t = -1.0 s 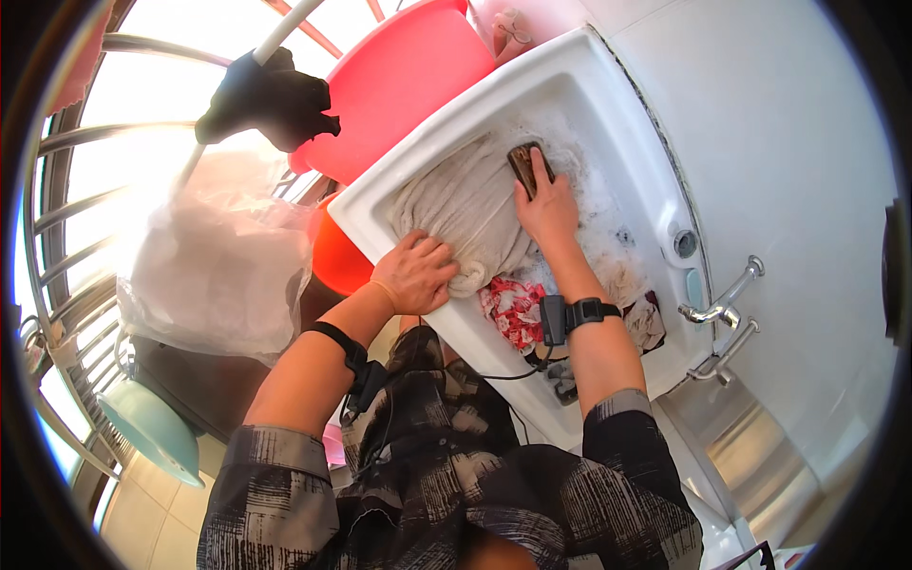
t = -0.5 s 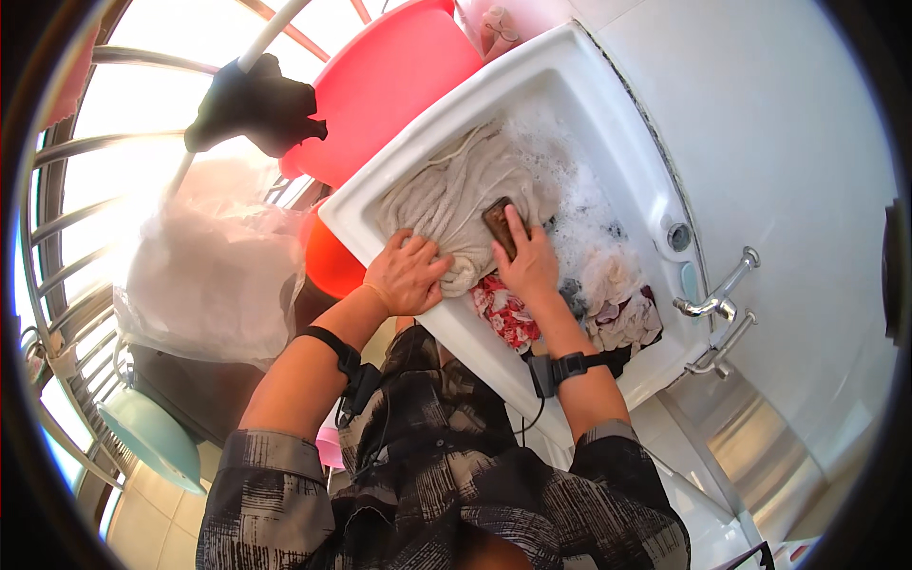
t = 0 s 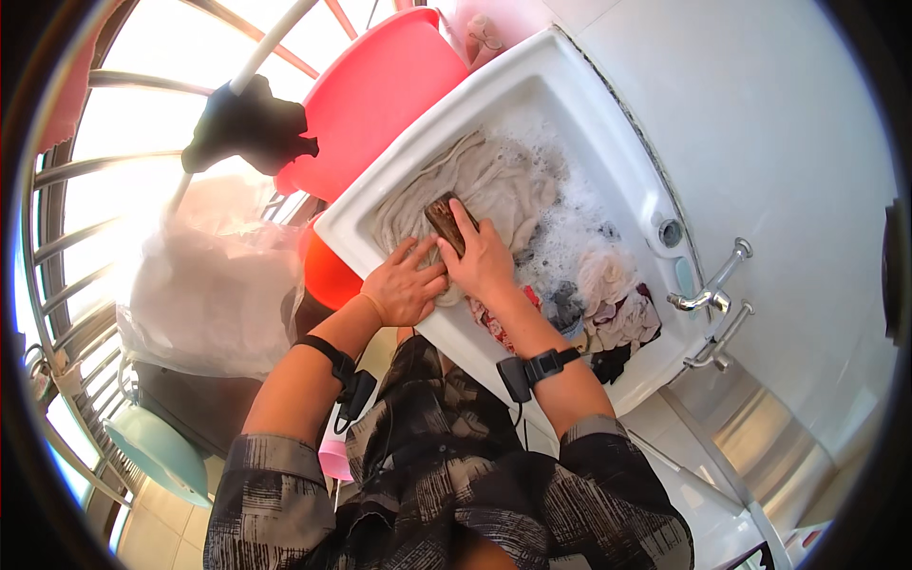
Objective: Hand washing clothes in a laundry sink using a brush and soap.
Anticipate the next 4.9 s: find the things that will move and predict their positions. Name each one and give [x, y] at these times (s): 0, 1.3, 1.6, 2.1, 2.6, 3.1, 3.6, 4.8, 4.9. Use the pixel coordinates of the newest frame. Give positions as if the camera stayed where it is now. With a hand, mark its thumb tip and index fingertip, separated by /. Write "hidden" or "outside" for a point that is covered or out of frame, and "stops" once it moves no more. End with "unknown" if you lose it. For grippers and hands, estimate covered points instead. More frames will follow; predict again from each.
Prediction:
brown scrub brush: [449, 222] [490, 213] [507, 176] [500, 185] [493, 170] [507, 178] [493, 189] [458, 226] [502, 183]
light grey garment with yellow trim: [470, 188] [449, 199] [455, 193] [455, 184] [460, 180] [465, 175] [454, 206] [477, 185] [472, 200]
left hand: [428, 301]/[437, 280] [425, 290]/[434, 263] [428, 289]/[447, 255] [433, 278]/[445, 232] [461, 240]/[469, 217] [456, 228]/[453, 225] [421, 279]/[420, 278] [423, 285]/[435, 262] [431, 285]/[441, 262]
right hand: [441, 245]/[454, 200] [478, 231]/[501, 191] [497, 191]/[518, 157] [490, 199]/[513, 170] [485, 182]/[501, 157] [502, 176]/[513, 161] [487, 207]/[502, 175] [454, 259]/[455, 220] [490, 208]/[497, 172]

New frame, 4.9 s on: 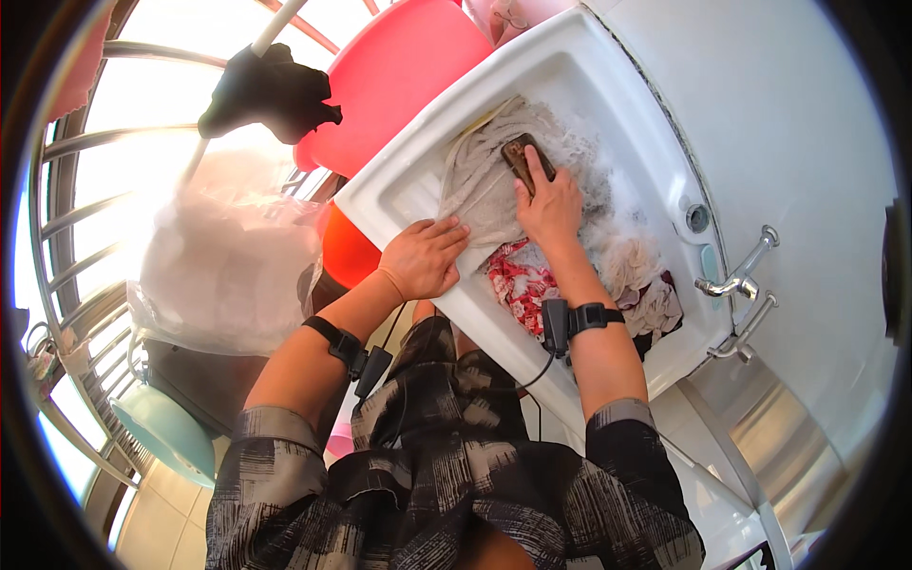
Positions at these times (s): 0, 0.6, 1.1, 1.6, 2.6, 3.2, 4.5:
brown scrub brush: [524, 161] [522, 173] [482, 218] [495, 182] [463, 175] [582, 212] [530, 201]
light grey garment with yellow trim: [493, 177] [488, 168] [508, 167] [512, 162] [510, 163] [501, 177] [483, 172]
right hand: [512, 186]/[519, 149] [510, 196]/[525, 160] [487, 236]/[492, 196] [487, 206]/[487, 167] [463, 205]/[469, 158] [554, 218]/[588, 197] [509, 224]/[539, 188]

